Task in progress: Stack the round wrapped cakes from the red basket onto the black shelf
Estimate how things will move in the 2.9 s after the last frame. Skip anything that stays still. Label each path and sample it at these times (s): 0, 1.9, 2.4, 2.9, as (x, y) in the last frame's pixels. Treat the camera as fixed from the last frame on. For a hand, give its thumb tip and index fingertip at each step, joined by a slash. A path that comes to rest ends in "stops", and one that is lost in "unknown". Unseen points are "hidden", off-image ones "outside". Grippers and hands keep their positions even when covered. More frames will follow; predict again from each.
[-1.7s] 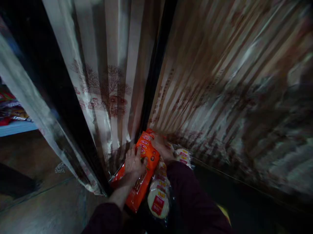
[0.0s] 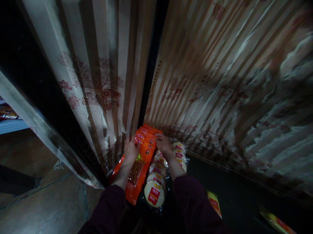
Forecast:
left hand: (137, 144)/(136, 135) (132, 155)/(130, 143) (135, 149)/(132, 140) (136, 148)/(133, 141)
right hand: (157, 139)/(154, 135) (141, 163)/(146, 152) (150, 151)/(154, 142) unknown

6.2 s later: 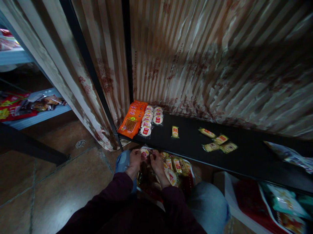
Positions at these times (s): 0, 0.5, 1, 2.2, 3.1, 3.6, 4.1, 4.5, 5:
round wrapped cake with red label: (144, 153) (147, 150) (147, 148) (145, 136) (145, 133) stops
left hand: (140, 151)/(141, 150) (143, 150)/(143, 150) (142, 150)/(144, 148) (139, 140)/(141, 133) (142, 138)/(142, 131) (142, 137)/(142, 130) (143, 138)/(142, 130) (142, 146)/(144, 139) (149, 165)/(152, 159)
right hand: (152, 155)/(151, 150) (151, 151)/(149, 150) (152, 148)/(152, 146) (149, 140)/(151, 136) (149, 136)/(151, 132) (150, 135)/(151, 131) (150, 135)/(152, 131) (152, 140)/(153, 136) (164, 157)/(161, 154)

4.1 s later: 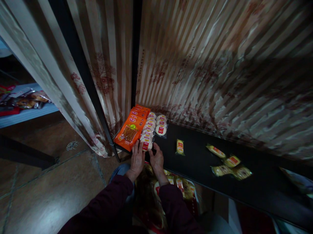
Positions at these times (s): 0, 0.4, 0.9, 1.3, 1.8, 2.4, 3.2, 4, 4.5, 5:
round wrapped cake with red label: hidden hidden (158, 189) (159, 189) (156, 190) (155, 186) (160, 185) (163, 186) (160, 181) (157, 184)
left hand: (142, 152)/(142, 142) (141, 162)/(144, 154) (147, 185)/(150, 178) (151, 191)/(150, 178) (150, 193)/(151, 185) (149, 188)/(148, 186) (154, 188)/(150, 187) (154, 190)/(158, 184) (159, 189)/(160, 184) (155, 188)/(157, 183)
right hand: (151, 149)/(153, 143) (153, 156)/(154, 150) (166, 179)/(162, 174) (166, 193)/(167, 186) (164, 191)/(162, 184) (162, 184)/(163, 175) (167, 189)/(166, 180) (171, 191)/(169, 180) (163, 192)/(162, 180) (165, 194)/(161, 184)

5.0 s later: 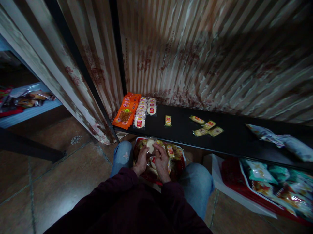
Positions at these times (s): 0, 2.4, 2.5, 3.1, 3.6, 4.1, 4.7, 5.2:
round wrapped cake with red label: (151, 146) (155, 146) (154, 146) (155, 137) (155, 130) (157, 124) (156, 117) (154, 114)
left hand: (149, 148)/(151, 146) (150, 152)/(151, 144) (149, 151)/(151, 144) (149, 143)/(150, 136) (148, 136)/(151, 130) (151, 131)/(153, 124) (154, 126)/(155, 120) (155, 121)/(155, 117)

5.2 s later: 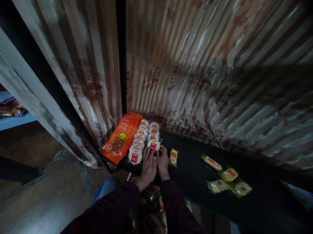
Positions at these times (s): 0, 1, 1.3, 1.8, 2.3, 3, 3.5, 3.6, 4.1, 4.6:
round wrapped cake with red label: (151, 226) (151, 226) (151, 226) (151, 226) (151, 226) (153, 227) (151, 224) (150, 223) (150, 222) (147, 221)
left hand: (154, 158)/(154, 150) (153, 153)/(153, 147) (153, 153)/(154, 147) (153, 159)/(155, 154) (150, 180)/(155, 176) (145, 229)/(151, 214) (144, 224)/(147, 215) (143, 224)/(147, 212) (144, 225)/(148, 209) (140, 217)/(143, 208)
right hand: (158, 150)/(159, 146) (156, 148)/(158, 142) (156, 148)/(158, 142) (158, 157)/(159, 149) (154, 178)/(151, 169) (162, 225)/(158, 213) outside/(159, 228) outside/(160, 229) outside/(159, 223) (158, 233)/(155, 220)

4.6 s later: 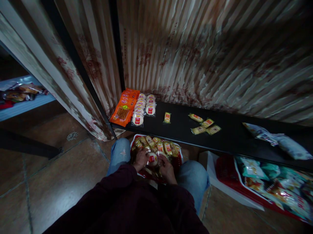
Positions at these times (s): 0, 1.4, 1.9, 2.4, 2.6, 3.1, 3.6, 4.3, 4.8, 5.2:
round wrapped cake with red label: (152, 159) (153, 150) (152, 147) (152, 144) (152, 145) (150, 142) (148, 144) (149, 144) (155, 144) (156, 145)
left hand: (147, 156)/(149, 152) (148, 146)/(147, 145) (148, 142)/(146, 143) (146, 142)/(145, 141) (145, 144)/(145, 141) (148, 141)/(151, 143) (146, 143)/(148, 142) (147, 143)/(149, 144) (152, 147)/(153, 143) (152, 150)/(152, 142)
right hand: (160, 160)/(158, 156) (157, 150)/(161, 143) (157, 148)/(156, 145) (157, 145)/(156, 142) (157, 144)/(156, 141) (154, 146)/(152, 142) (155, 149)/(152, 144) (153, 149)/(151, 145) (154, 148)/(155, 143) (160, 147)/(162, 141)

